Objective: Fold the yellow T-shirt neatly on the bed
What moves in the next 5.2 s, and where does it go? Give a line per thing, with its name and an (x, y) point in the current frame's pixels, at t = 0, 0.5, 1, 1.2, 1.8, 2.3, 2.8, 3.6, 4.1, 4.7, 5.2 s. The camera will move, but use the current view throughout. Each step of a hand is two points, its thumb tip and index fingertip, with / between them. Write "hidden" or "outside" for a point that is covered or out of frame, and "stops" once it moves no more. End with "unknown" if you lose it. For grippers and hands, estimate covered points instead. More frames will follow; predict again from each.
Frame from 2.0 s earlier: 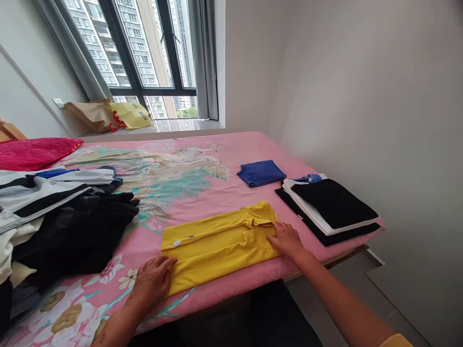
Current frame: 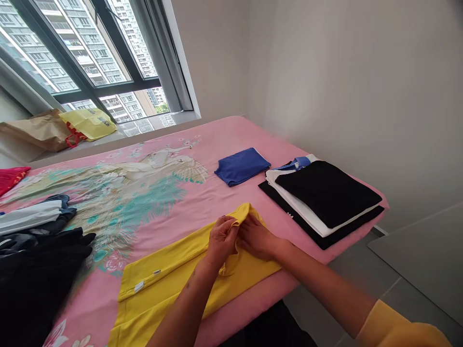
yellow T-shirt: (195, 272) (197, 272) (203, 272) (198, 279) (194, 282) (195, 281) (194, 281) (196, 279) (196, 281) (194, 282) (193, 285)
left hand: (237, 225)/(242, 225) (247, 241)/(250, 232) (199, 264)/(206, 256) (213, 271)/(221, 257) (232, 254)/(231, 237) (234, 245)/(234, 233) (222, 233)/(230, 236) (227, 240)/(233, 244) (226, 261)/(232, 249) (217, 242)/(224, 234) (234, 252)/(232, 235)
right hand: (239, 241)/(229, 227) (250, 228)/(242, 215) (254, 224)/(246, 218) (248, 225)/(253, 229) (243, 215)/(240, 216) (239, 222)/(241, 225) (242, 218)/(238, 223) (236, 243)/(230, 218) (244, 241)/(240, 217) (245, 220)/(245, 228) (235, 227)/(229, 220)

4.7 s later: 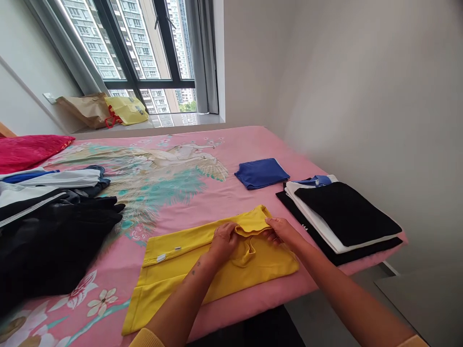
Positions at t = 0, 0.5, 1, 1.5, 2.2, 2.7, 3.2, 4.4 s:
yellow T-shirt: (211, 262) (211, 264) (210, 264) (217, 263) (218, 263) (214, 266) (213, 269) (209, 275)
left hand: (236, 233)/(242, 228) (252, 244)/(251, 230) (234, 236)/(232, 221) (181, 251)/(176, 236) (138, 309)/(142, 288) (138, 301)/(137, 301) (137, 316)/(134, 317) (232, 330)/(250, 318)
right hand: (265, 219)/(263, 226) (256, 222)/(250, 216) (250, 226)/(253, 212) (254, 225)/(256, 213) (282, 258)/(288, 259) (285, 257)/(292, 261) (283, 262)/(287, 265) (280, 268)/(272, 265)

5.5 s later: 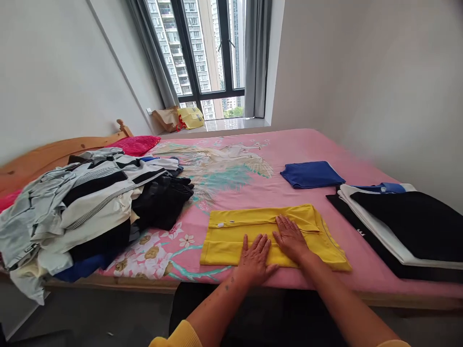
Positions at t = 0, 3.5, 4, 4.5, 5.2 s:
yellow T-shirt: (268, 236) (307, 225) (301, 228) (295, 231) (293, 232)
right hand: (275, 230)/(277, 217) (330, 222)/(321, 208) (407, 242)/(385, 227) (301, 215)/(299, 206) (298, 219)/(296, 207)

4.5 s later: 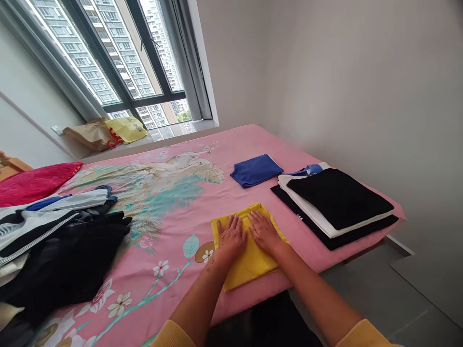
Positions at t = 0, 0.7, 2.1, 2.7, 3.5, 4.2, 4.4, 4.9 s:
yellow T-shirt: (247, 245) (245, 246) (196, 236) (202, 286) (203, 280) (206, 274) (208, 276) (208, 278)
left hand: (245, 231)/(242, 219) (227, 281)/(213, 261) (170, 271)/(180, 264) outside/(173, 338) (205, 287)/(195, 265) (194, 263)/(183, 247) (179, 270)/(167, 258) outside/(140, 332)
right hand: (249, 225)/(247, 215) (248, 229)/(246, 216) (230, 230)/(223, 232) (255, 290)/(245, 290) (214, 268)/(218, 245) (214, 250)/(222, 231) (229, 246)/(236, 230) (282, 279)/(287, 259)

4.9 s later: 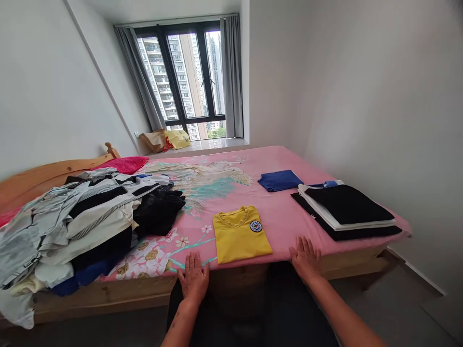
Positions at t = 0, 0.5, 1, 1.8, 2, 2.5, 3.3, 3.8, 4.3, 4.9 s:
left hand: (204, 264)/(197, 253) (218, 257)/(216, 255) (219, 259)/(218, 261) (225, 256)/(221, 265) (218, 256)/(217, 261) (233, 236)/(228, 225) (236, 239)/(226, 228) stops
right hand: (293, 248)/(299, 238) (269, 251)/(268, 238) (270, 246)/(271, 251) (268, 246)/(270, 254) (271, 249)/(273, 253) (246, 230)/(248, 217) (266, 228)/(268, 220) (249, 217)/(250, 209) (275, 221)/(277, 214) (270, 220)/(270, 215)

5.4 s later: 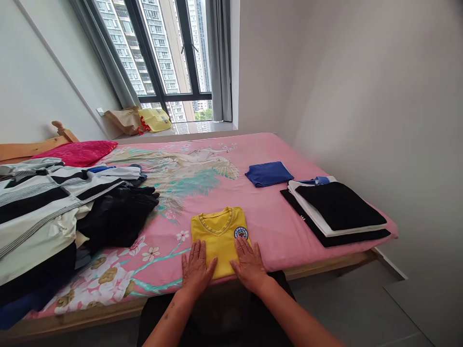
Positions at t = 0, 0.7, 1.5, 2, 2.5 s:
left hand: (212, 256)/(203, 241) (205, 247)/(195, 235) (198, 278)/(195, 276) (198, 272)/(194, 274) (200, 269)/(194, 266)
right hand: (232, 258)/(235, 239) (255, 234)/(255, 226) (256, 260)/(256, 260) (253, 256)/(254, 264) (248, 256)/(251, 253)

